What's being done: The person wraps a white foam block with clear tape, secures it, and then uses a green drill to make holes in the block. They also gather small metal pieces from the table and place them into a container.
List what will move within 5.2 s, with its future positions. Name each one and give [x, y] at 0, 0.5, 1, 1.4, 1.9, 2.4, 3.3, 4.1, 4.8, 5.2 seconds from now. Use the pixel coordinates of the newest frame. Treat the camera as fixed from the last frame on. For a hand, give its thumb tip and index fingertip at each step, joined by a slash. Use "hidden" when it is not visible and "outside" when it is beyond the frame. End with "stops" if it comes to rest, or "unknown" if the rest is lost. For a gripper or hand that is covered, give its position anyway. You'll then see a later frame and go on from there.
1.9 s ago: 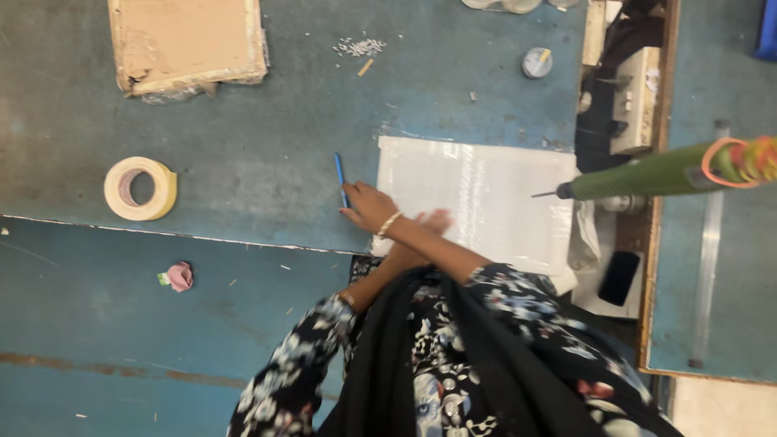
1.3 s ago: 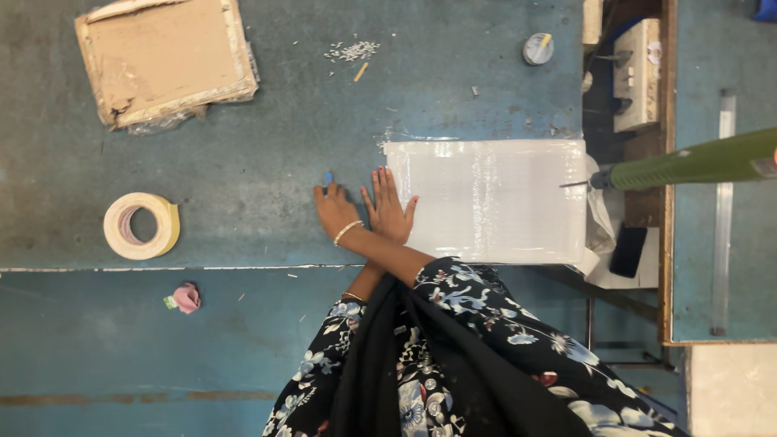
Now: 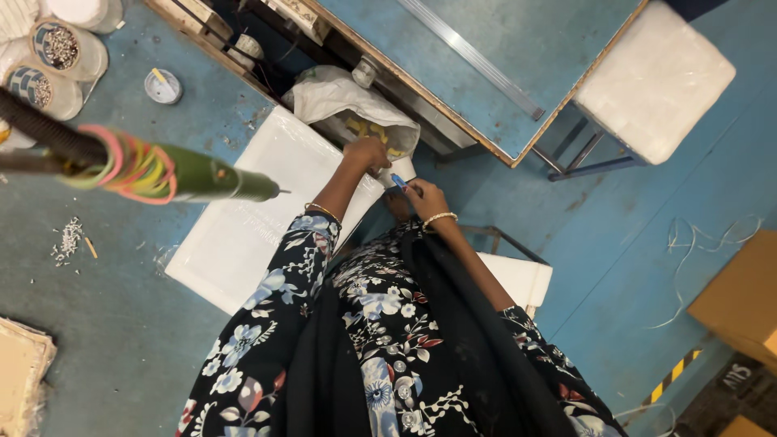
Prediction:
blue utility knife: [401, 183] [396, 181] [393, 179] [386, 171] [416, 174] [381, 173] [397, 163] [151, 372] [127, 387] [127, 387]
clear tape roll: [402, 170] [401, 168] [399, 165] [393, 157] [393, 133] [373, 131] [206, 341] outside [187, 340] [186, 328]
left hand: [390, 167]/[378, 157] [384, 171]/[381, 170] [380, 169]/[377, 166] [377, 151]/[369, 146] [378, 140]/[375, 136] [356, 155]/[356, 149] [218, 349]/[213, 335] outside [142, 278]/[121, 272] [159, 259]/[145, 254]
right hand: [407, 188]/[409, 189] [396, 186]/[401, 184] [395, 184]/[400, 181] [389, 176]/[394, 174] [408, 183]/[407, 182] [378, 179]/[374, 175] [397, 163]/[393, 164] [185, 370]/[155, 362] [198, 325]/[220, 318] [183, 310]/[212, 303]

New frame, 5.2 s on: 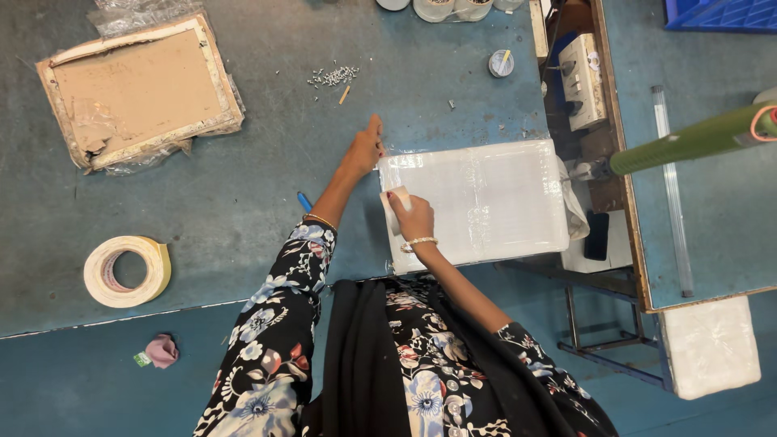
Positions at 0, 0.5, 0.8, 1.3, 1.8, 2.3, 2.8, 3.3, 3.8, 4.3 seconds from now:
clear tape roll: [396, 209] [389, 215] [392, 216] [404, 273] [404, 295] stops
left hand: [377, 144]/[379, 132] [371, 161]/[377, 155] [389, 179]/[386, 154] [391, 179]/[386, 152] [392, 179]/[386, 151] [392, 180]/[387, 152] [393, 180]/[386, 149] [419, 210]/[389, 183] [421, 286]/[397, 249] [421, 197]/[390, 172]
right hand: [389, 194]/[397, 208] [382, 195]/[387, 212] [384, 213]/[386, 228] [401, 260]/[399, 283] [402, 281]/[399, 303] [397, 279]/[395, 300] [397, 277]/[399, 299] [399, 279]/[401, 300] [403, 278]/[408, 298] [401, 276]/[400, 295]

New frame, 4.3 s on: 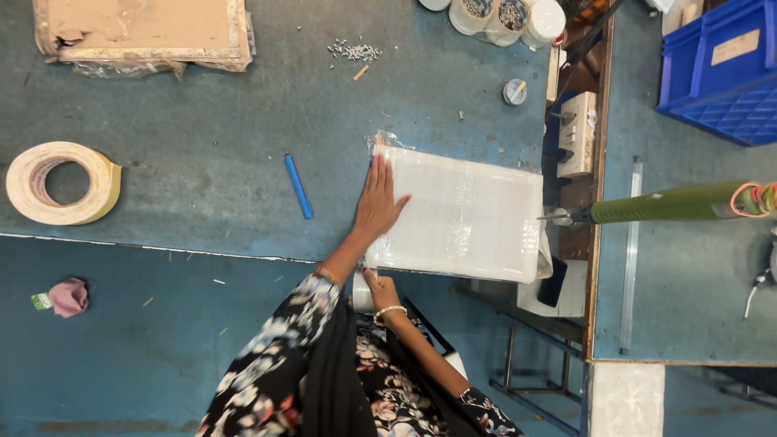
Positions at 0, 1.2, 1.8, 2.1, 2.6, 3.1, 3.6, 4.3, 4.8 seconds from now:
blue utility knife: [297, 186] [297, 186] [297, 186] [294, 175] [299, 168] [382, 313] [367, 285] [371, 289] [386, 293]
clear tape roll: [363, 291] [372, 279] stops
left hand: [409, 195]/[384, 162] [366, 273]/[373, 268] [364, 272]/[364, 272] [361, 273]/[353, 262] [361, 268]/[363, 263] stops
right hand: [366, 272]/[360, 291] [363, 278]/[359, 275] [344, 263]/[356, 267] [282, 192]/[289, 172] [298, 190]/[303, 175] [378, 309]/[372, 310] [365, 287]/[364, 291] [369, 286]/[367, 292] [383, 284]/[381, 290]

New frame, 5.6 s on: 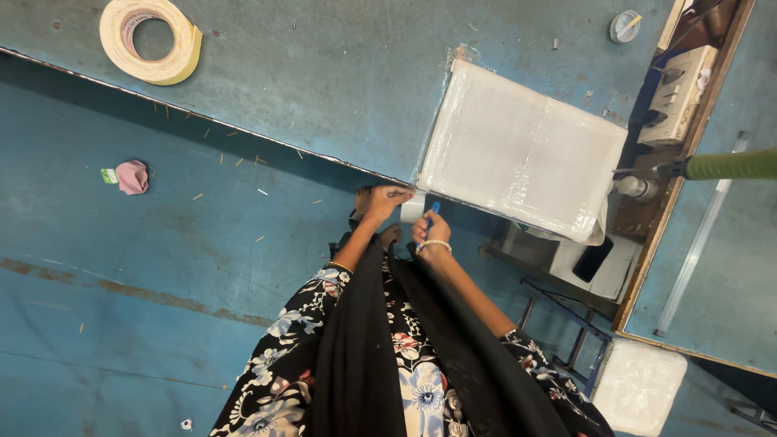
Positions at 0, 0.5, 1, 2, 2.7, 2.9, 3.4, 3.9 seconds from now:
blue utility knife: [431, 217] [413, 210] [417, 222] [391, 142] [349, 108] stops
clear tape roll: [413, 208] [415, 202] [389, 227] [349, 216] [394, 141] [425, 114] [471, 108] [457, 92]
left hand: [412, 195]/[412, 191] [412, 195]/[413, 190] [394, 210]/[392, 207] [348, 220]/[347, 213] [397, 144]/[396, 136] [425, 117]/[424, 111] [470, 110]/[471, 104] [460, 95]/[460, 90]
right hand: [429, 210]/[426, 215] [415, 204]/[412, 209] [414, 211]/[412, 217] [400, 159]/[402, 150] [533, 151]/[569, 144] [534, 149]/[571, 140] [539, 154]/[572, 146] [526, 160]/[558, 146]

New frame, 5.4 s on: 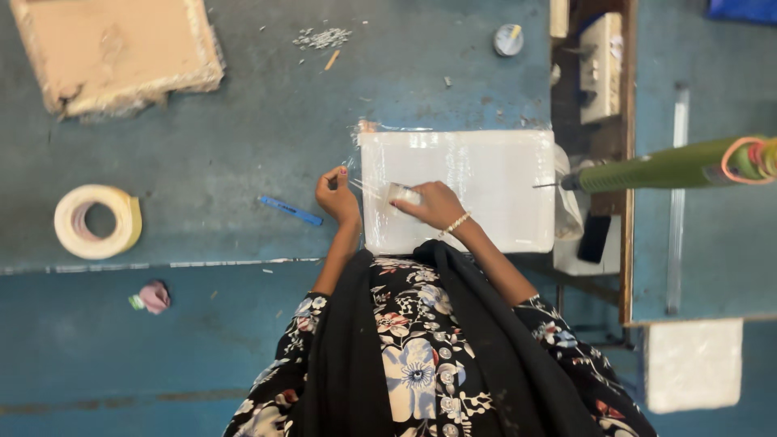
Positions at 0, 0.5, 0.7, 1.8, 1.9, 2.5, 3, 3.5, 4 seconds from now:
clear tape roll: [403, 198] [396, 193] [392, 190] [434, 191] [454, 190] [566, 192] [575, 197] [566, 194] [559, 192]
left hand: [346, 172]/[343, 173] [346, 192]/[344, 195] [346, 191]/[343, 196] [366, 157]/[334, 177] [368, 157]/[334, 177] [377, 158]/[335, 181] [380, 161]/[337, 183] [381, 160]/[336, 181] [440, 169]/[396, 179]
right hand: [395, 205]/[412, 204] [385, 194]/[409, 189] [383, 194]/[404, 184] [425, 198]/[445, 186] [445, 196]/[465, 185] [553, 194]/[563, 187] [568, 195]/[568, 177] [575, 193]/[571, 183] [552, 192]/[559, 185]

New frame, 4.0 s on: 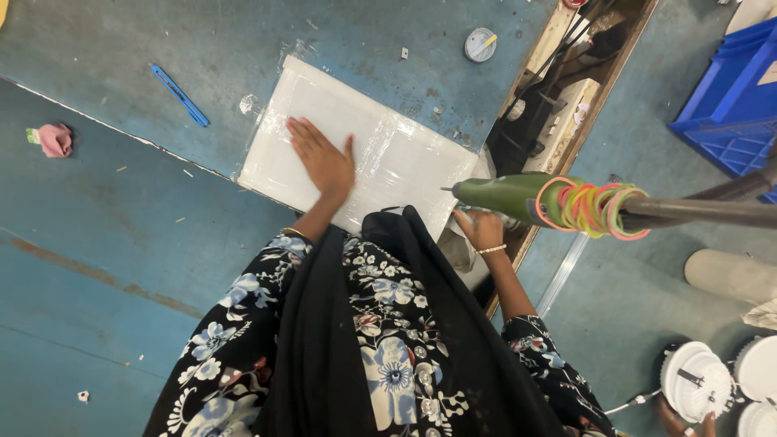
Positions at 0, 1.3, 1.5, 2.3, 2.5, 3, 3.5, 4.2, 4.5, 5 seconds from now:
blue utility knife: [180, 96] [180, 96] [180, 96] [169, 83] [219, 102] [516, 255] [459, 229] [460, 229] [473, 209] [459, 230]
left hand: [353, 134]/[302, 120] [437, 242]/[457, 214] [440, 254]/[456, 227] [394, 234]/[401, 225] [414, 248]/[421, 248] [461, 238]/[445, 229] [443, 235]/[437, 224] [444, 226]/[444, 222] stops
right hand: [455, 216]/[467, 214] [467, 206]/[472, 216] [470, 211]/[477, 216] [188, 102]/[186, 89] [222, 122]/[234, 107] [508, 256]/[496, 255] [465, 238]/[459, 243] [464, 235]/[461, 240] [474, 218]/[471, 222] [464, 236]/[464, 242]

